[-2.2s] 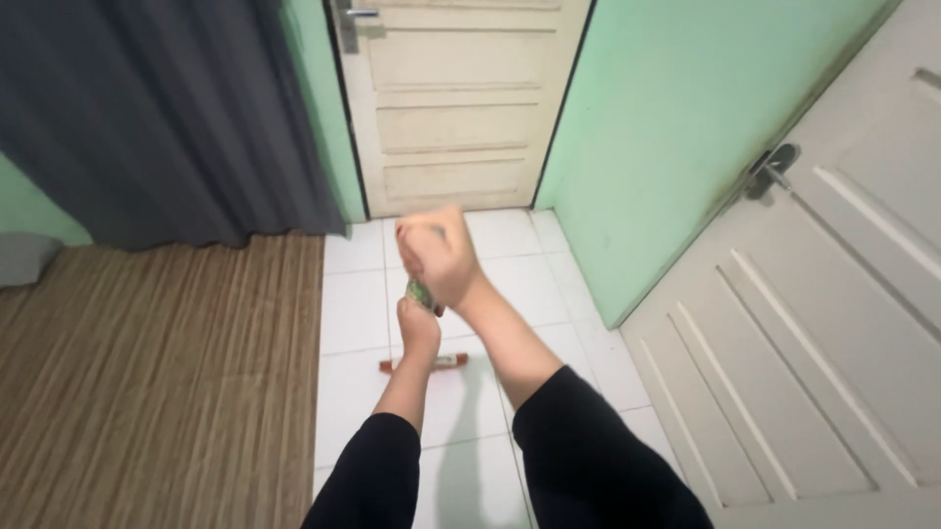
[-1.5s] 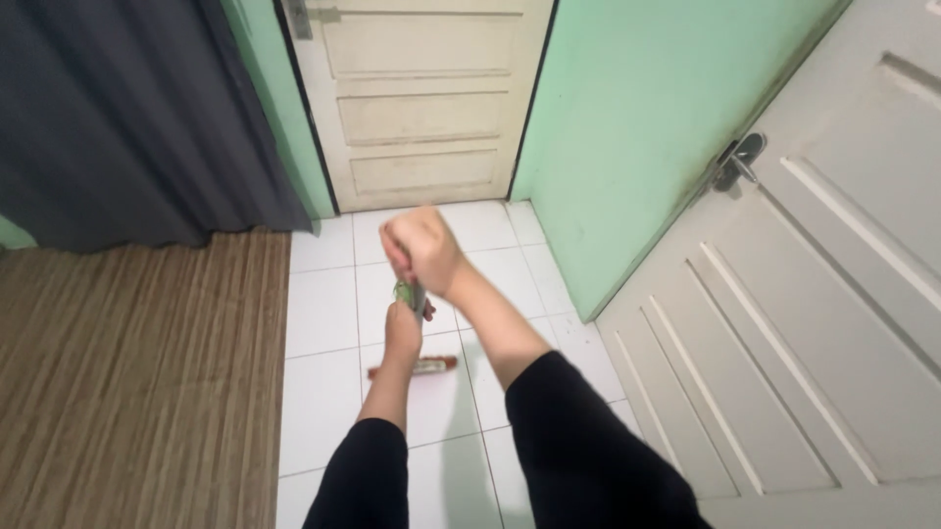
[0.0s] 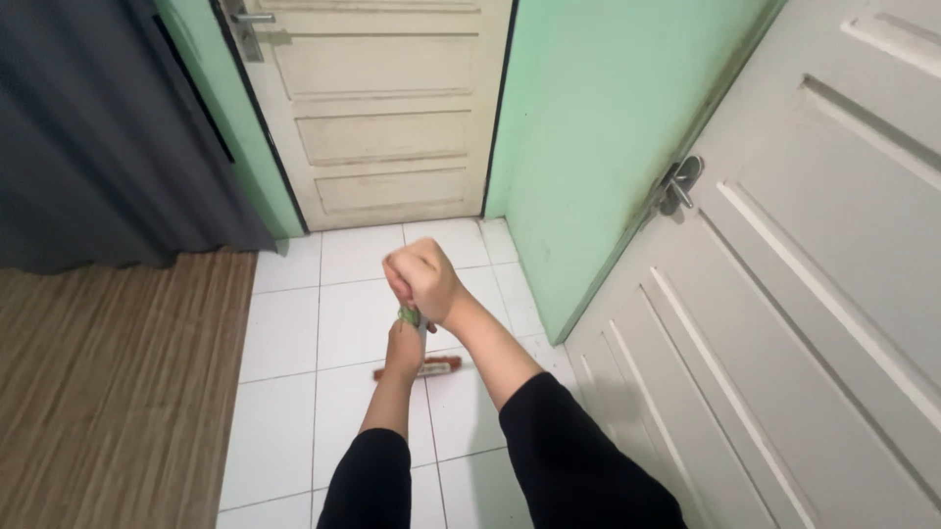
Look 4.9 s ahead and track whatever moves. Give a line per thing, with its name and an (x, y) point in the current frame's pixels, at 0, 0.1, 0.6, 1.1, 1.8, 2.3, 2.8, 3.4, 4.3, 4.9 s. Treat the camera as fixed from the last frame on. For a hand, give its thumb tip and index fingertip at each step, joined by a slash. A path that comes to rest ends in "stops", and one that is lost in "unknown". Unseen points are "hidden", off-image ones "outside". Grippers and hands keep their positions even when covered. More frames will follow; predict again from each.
broom with green-labelled handle and red-brown head: (412, 317) (411, 316) (436, 316) (456, 320) (481, 293) (526, 314) (576, 293) (584, 289) (638, 267) (653, 300)
left hand: (409, 304)/(432, 329) (407, 308)/(430, 332) (427, 305)/(452, 320) (443, 304)/(465, 331) (451, 294)/(480, 313) (500, 300)/(517, 309) (536, 295)/(559, 324) (551, 275)/(563, 296) (593, 271)/(614, 305) (612, 285)/(628, 313)
right hand: (394, 260)/(411, 295) (390, 248)/(409, 286) (434, 262)/(450, 290) (460, 270)/(473, 298) (492, 209)/(513, 248) (565, 271)/(575, 291) (608, 205)/(632, 236) (637, 244)/(638, 265) (682, 177)/(698, 209) (715, 249)/(721, 272)

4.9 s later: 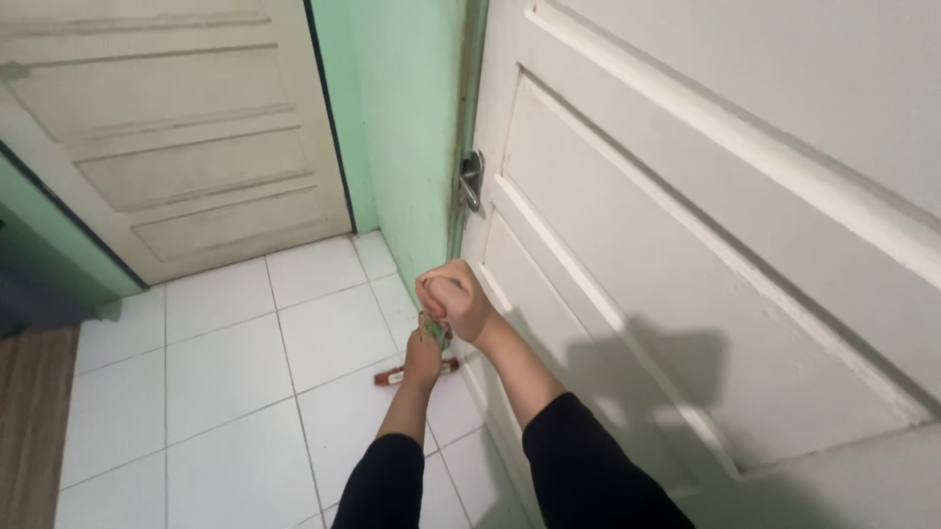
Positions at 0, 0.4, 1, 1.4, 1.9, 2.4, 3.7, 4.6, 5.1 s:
broom with green-labelled handle and red-brown head: (435, 332) (435, 334) (447, 369) (438, 397) (470, 394) (468, 402) (444, 482) (414, 499) (390, 496)
left hand: (424, 311)/(449, 334) (430, 320)/(453, 340) (427, 354)/(455, 379) (432, 362)/(448, 382) (452, 372)/(472, 398) (449, 378)/(474, 408) (428, 442)/(457, 470) (415, 438)/(437, 471) (390, 440)/(416, 480)
right hand: (433, 290)/(448, 311) (431, 282)/(444, 313) (445, 304)/(460, 344) (446, 385)/(454, 401) (479, 346)/(496, 381) (469, 346)/(488, 389) (429, 436)/(457, 490) (400, 506)/outside (366, 467)/(381, 525)

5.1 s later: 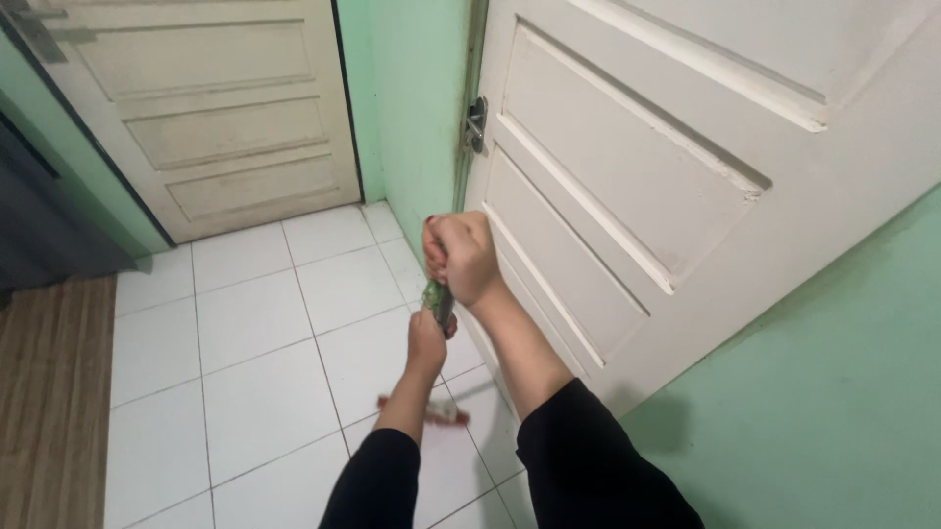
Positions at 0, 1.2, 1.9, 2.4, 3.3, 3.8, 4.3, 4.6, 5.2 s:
broom with green-labelled handle and red-brown head: (437, 304) (364, 342) (298, 381) (287, 407) (238, 423) (217, 419) (153, 458) (158, 474) (101, 478)
left hand: (427, 297)/(447, 330) (357, 331)/(388, 357) (317, 367)/(330, 359) (307, 370)/(331, 388) (277, 399)/(287, 397) (239, 390)/(275, 408) (192, 422)/(226, 419) (200, 420)/(221, 415) (132, 439)/(188, 461)
right hand: (437, 223)/(446, 262) (329, 260)/(350, 299) (264, 380)/(287, 395) (227, 375)/(256, 409) (202, 458)/(231, 457) (127, 382)/(165, 418) outside/(37, 489) (55, 501)/(89, 510) outside/(0, 476)

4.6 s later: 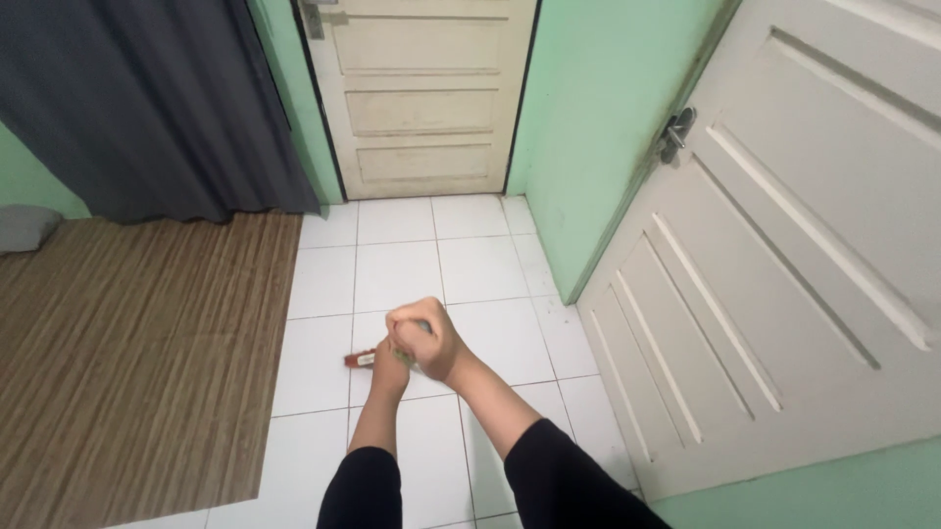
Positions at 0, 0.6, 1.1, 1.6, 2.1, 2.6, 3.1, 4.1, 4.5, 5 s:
broom with green-labelled handle and red-brown head: (401, 354) (393, 336) (344, 358) (308, 354) (263, 328) (231, 336) (215, 362) (180, 386) (177, 389) (113, 403)
left hand: (404, 331)/(414, 333) (380, 324)/(410, 355) (332, 340)/(372, 356) (326, 333)/(331, 332) (280, 327)/(309, 337) (257, 320)/(283, 333) (236, 332)/(274, 335) (227, 353)/(248, 355) (223, 356)/(248, 364) (174, 388)/(196, 388)
right hand: (402, 332)/(415, 347) (378, 268)/(401, 297) (303, 286)/(329, 330) (271, 313)/(292, 330) (182, 251)/(213, 287) (143, 288)/(166, 319) (139, 334)/(164, 357) (79, 371)/(103, 394) (62, 371)/(94, 396) outside

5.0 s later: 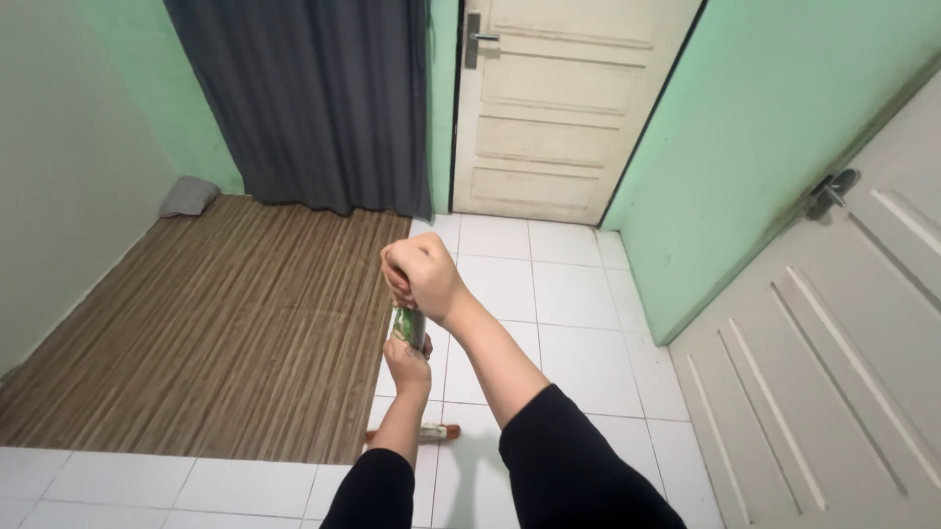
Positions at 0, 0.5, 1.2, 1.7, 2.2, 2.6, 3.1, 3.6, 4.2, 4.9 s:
broom with green-labelled handle and red-brown head: (410, 328) (386, 336) (335, 338) (309, 366) (294, 369) (277, 345) (236, 403) (186, 387) (75, 429) outside
left hand: (409, 332)/(419, 336) (396, 320)/(402, 340) (344, 336)/(371, 360) (342, 339)/(346, 337) (325, 347)/(325, 330) (302, 345)/(319, 351) (275, 372)/(280, 354) (253, 375)/(239, 366) (137, 382)/(174, 400) (24, 458)/(69, 476)
right hand: (392, 257)/(412, 288) (372, 289)/(384, 313) (289, 254)/(306, 291) (243, 329)/(264, 351) (229, 327)/(250, 350) (195, 271)/(217, 308) (167, 392)/(192, 405) (55, 326)/(92, 364) outside outside

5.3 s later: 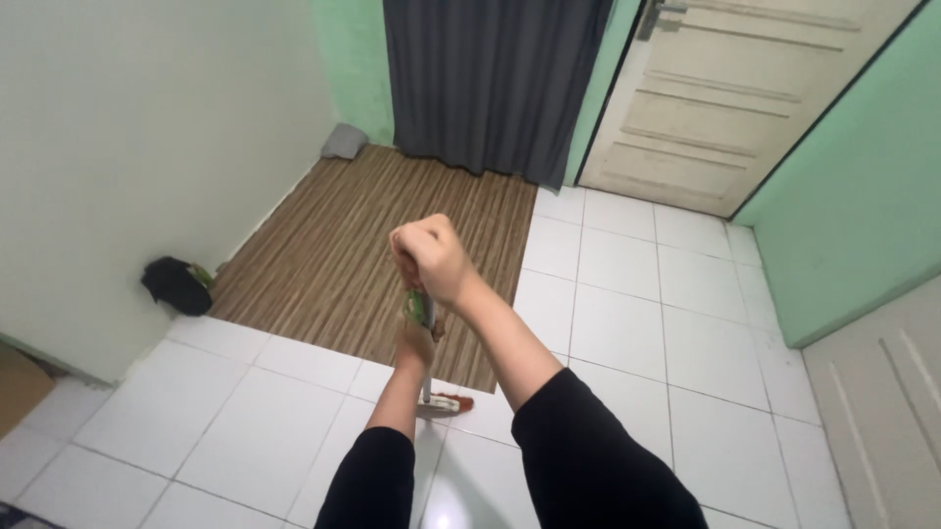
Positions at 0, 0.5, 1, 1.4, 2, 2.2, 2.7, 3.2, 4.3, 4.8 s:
broom with green-labelled handle and red-brown head: (421, 310) (373, 337) (376, 323) (356, 328) (333, 357) (339, 359) (336, 355) (322, 386) (314, 374) (363, 393)
left hand: (371, 383)/(388, 402) (394, 281)/(412, 307) (388, 307)/(406, 329) (367, 307)/(384, 314) (370, 311)/(386, 325) (375, 323)/(387, 341) (338, 335)/(368, 354) (353, 347)/(367, 352) (356, 335)/(373, 350) (398, 352)/(412, 373)
right hand: (400, 238)/(415, 272) (361, 322)/(379, 336) (339, 249)/(356, 288) (305, 263)/(325, 301) (319, 332)/(334, 353) (318, 324)/(333, 346) (279, 298)/(303, 336) (278, 371)/(298, 395) (270, 341)/(285, 372) (328, 359)/(339, 389)

